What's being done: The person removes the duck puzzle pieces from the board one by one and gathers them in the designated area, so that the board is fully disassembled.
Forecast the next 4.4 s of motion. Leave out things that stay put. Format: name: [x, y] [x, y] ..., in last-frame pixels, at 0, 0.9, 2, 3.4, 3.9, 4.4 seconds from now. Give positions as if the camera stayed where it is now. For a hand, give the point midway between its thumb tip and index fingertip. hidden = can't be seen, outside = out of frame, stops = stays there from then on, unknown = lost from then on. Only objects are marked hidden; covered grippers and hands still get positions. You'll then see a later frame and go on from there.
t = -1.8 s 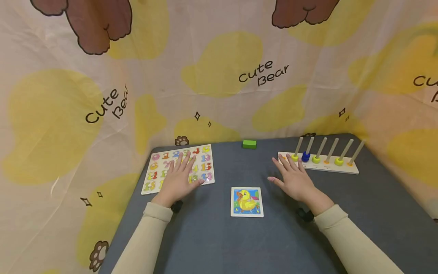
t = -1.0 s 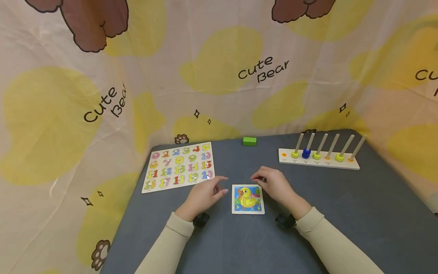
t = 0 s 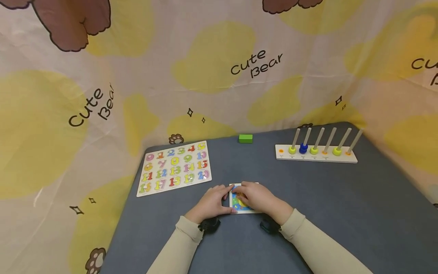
left hand: [234, 200] [231, 198] [231, 194] stops

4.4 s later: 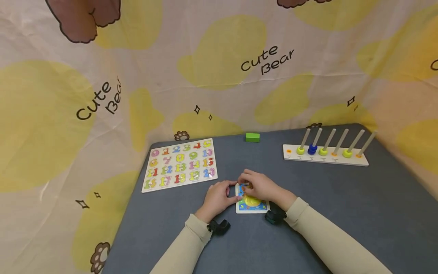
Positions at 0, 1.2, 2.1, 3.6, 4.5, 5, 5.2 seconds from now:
blue puzzle piece with orange beak: [242, 187] [278, 178] [292, 186] stops
right hand: [238, 189] [274, 174] [289, 183] [242, 193] [244, 189] stops

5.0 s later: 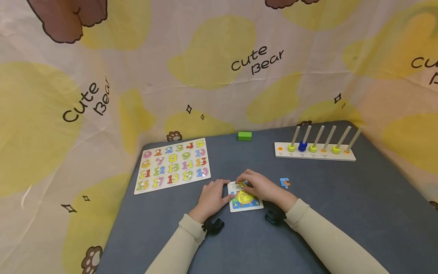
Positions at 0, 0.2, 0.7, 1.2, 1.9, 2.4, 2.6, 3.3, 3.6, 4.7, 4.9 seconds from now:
yellow duck head puzzle piece: [242, 184] [240, 183] [280, 169] [302, 179] stops
right hand: [236, 188] [236, 187] [274, 174] [297, 182] [294, 175] [243, 181] [240, 186] stops

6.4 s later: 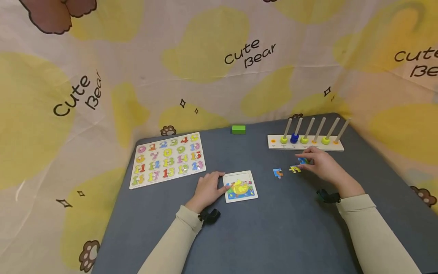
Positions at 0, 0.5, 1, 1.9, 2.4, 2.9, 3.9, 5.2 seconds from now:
blue and green corner puzzle piece: [302, 161] [313, 164] stops
blue, yellow and orange edge puzzle piece: [232, 188] [232, 188] [232, 188] [232, 188] [231, 188] [231, 187] [231, 185] [283, 187]
right hand: [295, 162] [307, 165] [305, 164] [233, 181] [229, 189] [228, 188] [230, 186] [282, 186]

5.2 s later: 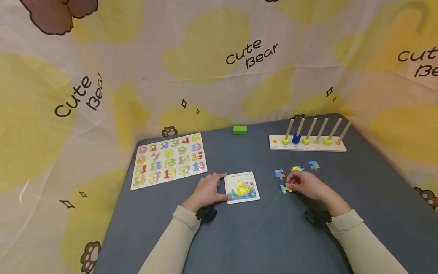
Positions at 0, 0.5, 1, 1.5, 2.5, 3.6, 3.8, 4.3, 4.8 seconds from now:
yellow cross-shaped puzzle piece: [242, 187] [242, 187] [242, 187] [240, 187] [240, 185] [240, 184] [241, 184] [244, 184] [255, 168]
right hand: [285, 187] [285, 187] [275, 185] [237, 186] [238, 185] [238, 184] [238, 184] [242, 186] [253, 171]

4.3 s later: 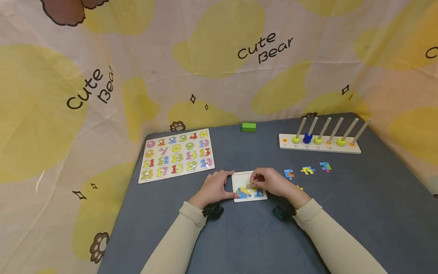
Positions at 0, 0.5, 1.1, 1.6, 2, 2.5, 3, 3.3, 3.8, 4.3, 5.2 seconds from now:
yellow cross-shaped puzzle piece: [252, 183] [265, 167] [317, 180] [313, 186] stops
right hand: [250, 185] [262, 171] [313, 178] [310, 185] [309, 187] [307, 185] [262, 184] [249, 186] [244, 192] [240, 194] [255, 182]

